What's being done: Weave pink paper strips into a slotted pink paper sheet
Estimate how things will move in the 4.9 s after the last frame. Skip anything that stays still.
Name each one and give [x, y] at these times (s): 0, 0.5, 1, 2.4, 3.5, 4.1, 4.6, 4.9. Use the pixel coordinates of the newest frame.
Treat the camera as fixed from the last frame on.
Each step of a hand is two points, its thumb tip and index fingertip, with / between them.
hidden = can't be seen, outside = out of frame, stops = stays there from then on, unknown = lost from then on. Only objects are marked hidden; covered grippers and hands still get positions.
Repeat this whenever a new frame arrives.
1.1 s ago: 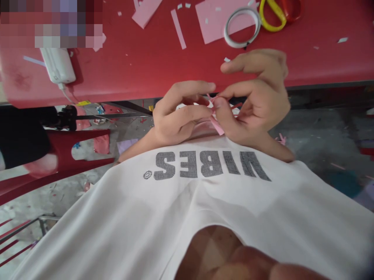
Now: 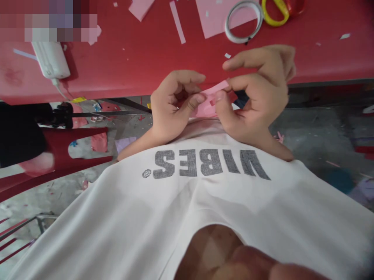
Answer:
slotted pink paper sheet: [207, 106] [205, 109] [206, 109] [204, 109] [210, 89] [205, 87] [203, 90] [204, 91]
pink paper strip: [214, 89] [217, 87] [215, 87] [212, 89] [224, 87] [224, 85] [224, 86] [215, 85]
left hand: [204, 96]/[202, 81] [205, 101]/[203, 84] [209, 101]/[202, 85] [206, 98]/[205, 90] [195, 73]/[197, 91] [203, 75]/[200, 83] [203, 76]/[200, 85] [197, 74]/[196, 87]
right hand: [221, 95]/[226, 97] [213, 96]/[219, 99] [214, 95]/[213, 99] [211, 97]/[208, 98] [214, 89]/[218, 92] [205, 97]/[216, 93] [203, 91]/[209, 85] [216, 87]/[219, 73]

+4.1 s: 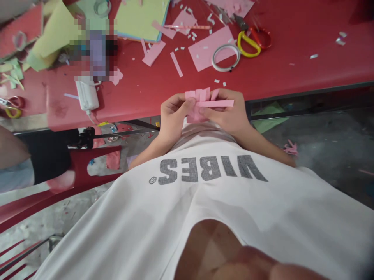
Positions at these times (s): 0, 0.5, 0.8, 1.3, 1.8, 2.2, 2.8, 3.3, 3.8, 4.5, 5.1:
pink paper strip: [213, 103] [214, 104] [207, 104] [208, 104] [207, 103] [206, 104] [205, 105] [205, 105] [208, 103] stops
left hand: [195, 98]/[194, 104] [196, 99]/[195, 105] [192, 98]/[192, 107] [191, 99]/[192, 106] [193, 100]/[192, 104] [191, 100]/[191, 103] [187, 99]/[190, 101] [187, 99]/[190, 101] [192, 102]/[193, 99] [200, 104]/[196, 102] [199, 104]/[193, 102]
right hand: [199, 114]/[209, 110] [198, 110]/[203, 104] [206, 105]/[209, 95] [213, 109]/[216, 99] [212, 103]/[211, 100] [211, 104]/[211, 101] [210, 108]/[210, 104] [210, 108]/[210, 105] [215, 105]/[223, 89] [213, 99]/[212, 91] [211, 110]/[213, 90]

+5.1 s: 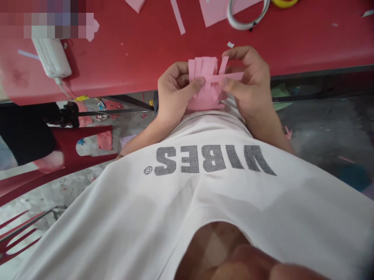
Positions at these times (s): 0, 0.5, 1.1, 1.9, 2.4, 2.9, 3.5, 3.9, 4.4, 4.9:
slotted pink paper sheet: [206, 84] [206, 88] [202, 84] [205, 2] outside [201, 17] [210, 63] [209, 61] [209, 65] [207, 67]
pink paper strip: [219, 78] [219, 80] [214, 76] outside outside outside [227, 60] [229, 52] [226, 57] [224, 57]
left hand: [206, 76]/[197, 73] [207, 72]/[196, 79] [176, 51]/[185, 86] outside outside [216, 1]/[204, 16] [224, 49]/[208, 53] [215, 51]/[205, 51] [214, 56]/[203, 55] [214, 58]/[203, 53]
right hand: [221, 86]/[226, 57] [210, 91]/[221, 71] [226, 86]/[224, 71] unknown

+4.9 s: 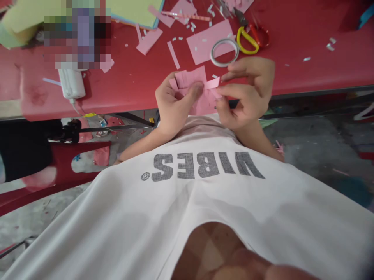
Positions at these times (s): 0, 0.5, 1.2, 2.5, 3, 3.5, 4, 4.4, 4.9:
slotted pink paper sheet: [196, 91] [196, 91] [198, 93] [199, 97] [199, 98] [200, 100] [200, 99] [204, 93] [207, 93]
pink paper strip: [209, 85] [212, 86] [211, 91] [209, 94] [209, 95] [209, 94] [209, 94] [211, 87] [210, 88]
left hand: [201, 85]/[194, 82] [203, 83]/[193, 83] [207, 90]/[199, 82] [200, 86]/[198, 85] [202, 87]/[200, 86] [203, 87]/[199, 86] [205, 86]/[201, 84] [194, 86]/[196, 96] [196, 91]/[193, 97]
right hand: [219, 106]/[219, 89] [218, 103]/[214, 102] [219, 89]/[217, 83] [216, 100]/[212, 92] [206, 106]/[209, 95] [213, 97]/[208, 96] [207, 102]/[211, 87] [213, 96]/[219, 72] [216, 96]/[225, 72]

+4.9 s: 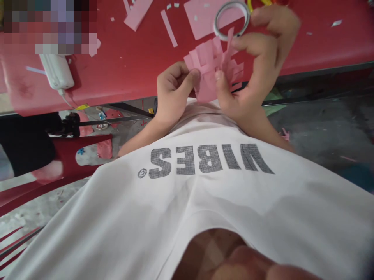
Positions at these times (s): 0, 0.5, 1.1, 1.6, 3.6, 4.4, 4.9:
slotted pink paper sheet: [210, 73] [209, 78] [216, 83] [219, 86] [220, 87] stops
pink paper strip: [214, 66] [209, 73] [217, 79] [225, 85] [223, 92] [221, 97] [222, 96]
left hand: [197, 71]/[193, 80] [203, 70]/[197, 81] [206, 85]/[205, 73] [214, 80]/[206, 78] [211, 88]/[205, 84] [211, 92]/[206, 86] [216, 94]/[209, 84]
right hand: [221, 76]/[235, 40] [212, 83]/[204, 51] [229, 58]/[212, 57] [230, 64]/[220, 55] [225, 90]/[221, 87] [232, 82]/[219, 90] [235, 86]/[224, 93]

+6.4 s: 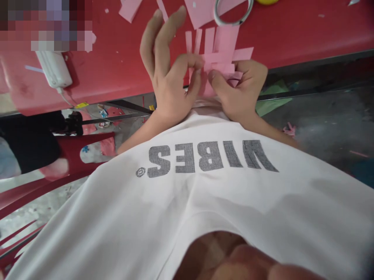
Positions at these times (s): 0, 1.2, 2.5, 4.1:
slotted pink paper sheet: [217, 67] [218, 78] [209, 78] [205, 79]
pink paper strip: [227, 56] [235, 63] [225, 79] [216, 71]
left hand: [203, 74]/[199, 67] [211, 86]/[203, 82] [195, 83]/[201, 75] [205, 78]/[205, 74]
right hand: [210, 72]/[220, 88] [213, 75]/[216, 76] [197, 95]/[210, 93] [216, 73]/[217, 66]

